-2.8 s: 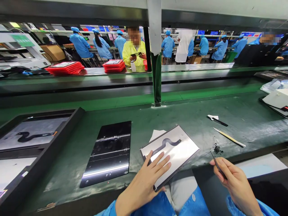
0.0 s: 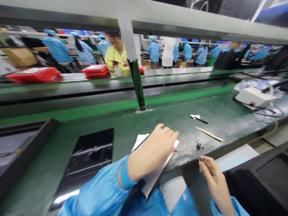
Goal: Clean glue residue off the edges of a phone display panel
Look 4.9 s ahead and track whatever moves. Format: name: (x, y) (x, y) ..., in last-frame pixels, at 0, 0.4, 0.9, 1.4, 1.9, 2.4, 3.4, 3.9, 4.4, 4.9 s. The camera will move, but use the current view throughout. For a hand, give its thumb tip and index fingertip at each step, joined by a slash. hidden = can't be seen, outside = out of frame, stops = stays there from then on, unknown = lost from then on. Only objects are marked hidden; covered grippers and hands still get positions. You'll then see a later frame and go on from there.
black-handled metal tweezers: (201, 161) (173, 195) (173, 187) (173, 187) (171, 185) (173, 186) (170, 187) (171, 186) (171, 184) (173, 186)
left hand: (177, 150)/(177, 142) (151, 203)/(153, 173) (137, 188)/(153, 173) (137, 188)/(154, 173) (140, 188)/(157, 171) (140, 189)/(158, 173) (147, 186)/(160, 173) (147, 184)/(164, 174) (140, 191)/(156, 167) (144, 189)/(156, 167)
right hand: (198, 162)/(197, 159) (170, 195)/(168, 196) (171, 186)/(167, 185) (170, 186)/(167, 188) (168, 181)/(170, 188) (171, 183)/(167, 184) (166, 180)/(166, 190) (165, 183)/(169, 192) (167, 179)/(167, 189) (170, 185)/(167, 185)

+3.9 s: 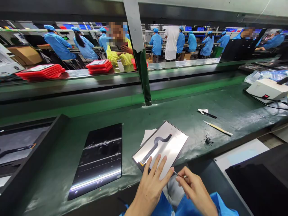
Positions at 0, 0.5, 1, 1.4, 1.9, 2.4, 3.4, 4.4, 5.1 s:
black-handled metal tweezers: (181, 178) (181, 176) (183, 178) (182, 178) (180, 178) (180, 177) (185, 175) (195, 165) (208, 155)
left hand: (158, 176)/(174, 167) (151, 182)/(165, 160) (154, 180)/(166, 160) (154, 180)/(167, 160) (157, 178)/(170, 163) (153, 180)/(169, 162) (152, 184)/(169, 163) stops
right hand: (175, 175)/(179, 183) (177, 172)/(176, 181) (180, 177)/(176, 177) (179, 175)/(177, 179) (176, 172)/(179, 180) (177, 172)/(178, 180) (182, 168)/(185, 176) (192, 157)/(193, 167) (205, 148)/(206, 157)

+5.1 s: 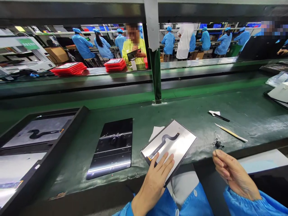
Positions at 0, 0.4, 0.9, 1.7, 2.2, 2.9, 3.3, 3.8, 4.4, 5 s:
black-handled metal tweezers: (218, 158) (223, 154) (226, 149) (233, 161) (191, 181) (187, 181) (187, 181) (185, 181) stops
left hand: (157, 177)/(174, 161) (159, 173)/(175, 159) (199, 158)/(197, 150) (209, 135)/(212, 134) (174, 190)/(174, 161) (161, 177)/(173, 165) (160, 177)/(173, 165) (160, 177)/(173, 165) (163, 177)/(178, 172) (158, 179)/(173, 161)
right hand: (215, 150)/(214, 160) (221, 148)/(220, 156) (222, 146)/(220, 148) (226, 156)/(224, 157) (188, 181)/(185, 180) (184, 180)/(181, 180) (182, 178)/(181, 183) (181, 175)/(184, 185) stops

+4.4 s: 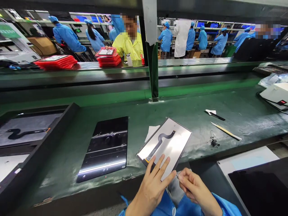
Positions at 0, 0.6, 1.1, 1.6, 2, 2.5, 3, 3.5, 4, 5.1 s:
black-handled metal tweezers: (182, 180) (181, 178) (182, 179) (182, 179) (183, 180) (186, 178) (193, 176) (199, 172) (206, 168) (221, 159)
left hand: (160, 177)/(175, 171) (154, 179)/(170, 161) (153, 180)/(169, 160) (153, 179)/(169, 160) (154, 178)/(168, 159) stops
right hand: (178, 175)/(181, 183) (179, 174)/(180, 184) (178, 175)/(180, 186) (179, 175)/(179, 185) (180, 174)/(178, 185) (184, 172)/(181, 183) (188, 167)/(186, 178) (193, 162)/(191, 172) (200, 156)/(197, 165) (217, 150)/(212, 156)

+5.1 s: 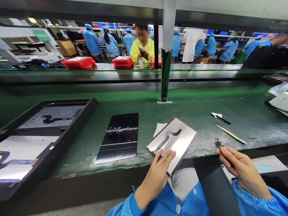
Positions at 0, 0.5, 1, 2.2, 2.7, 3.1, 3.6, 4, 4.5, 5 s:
black-handled metal tweezers: (225, 156) (230, 155) (228, 157) (227, 144) (220, 150) (202, 156) (183, 179) (185, 187) (183, 182) (185, 181)
left hand: (161, 168)/(175, 152) (161, 169)/(175, 152) (162, 171)/(176, 152) (167, 164)/(178, 151) (166, 178)/(180, 162) (174, 167)/(175, 173) (176, 164)/(178, 170) (174, 174)/(176, 180) (173, 173)/(176, 179) (176, 163)/(183, 156)
right hand: (221, 146)/(216, 153) (227, 146)/(222, 152) (224, 147)/(222, 154) (226, 138)/(216, 141) (219, 146)/(209, 154) (201, 153)/(196, 161) (182, 175)/(182, 181) (182, 178)/(178, 184) (182, 179)/(178, 185) (185, 179)/(179, 188)

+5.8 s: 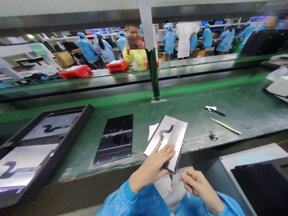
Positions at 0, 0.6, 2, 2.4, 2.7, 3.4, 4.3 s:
black-handled metal tweezers: (183, 176) (196, 172) (203, 167) (210, 155) (217, 146) (222, 150) (201, 174)
left hand: (169, 169)/(178, 151) (181, 163)/(182, 148) (179, 160)/(182, 146) (186, 164)/(184, 144) (212, 143)/(207, 136) (210, 118)/(206, 122) (179, 164)/(185, 151)
right hand: (181, 171)/(180, 182) (193, 169)/(194, 175) (204, 163)/(197, 170) (210, 154)/(204, 156) (214, 146)/(208, 149) (220, 149)/(217, 151) (199, 174)/(195, 172)

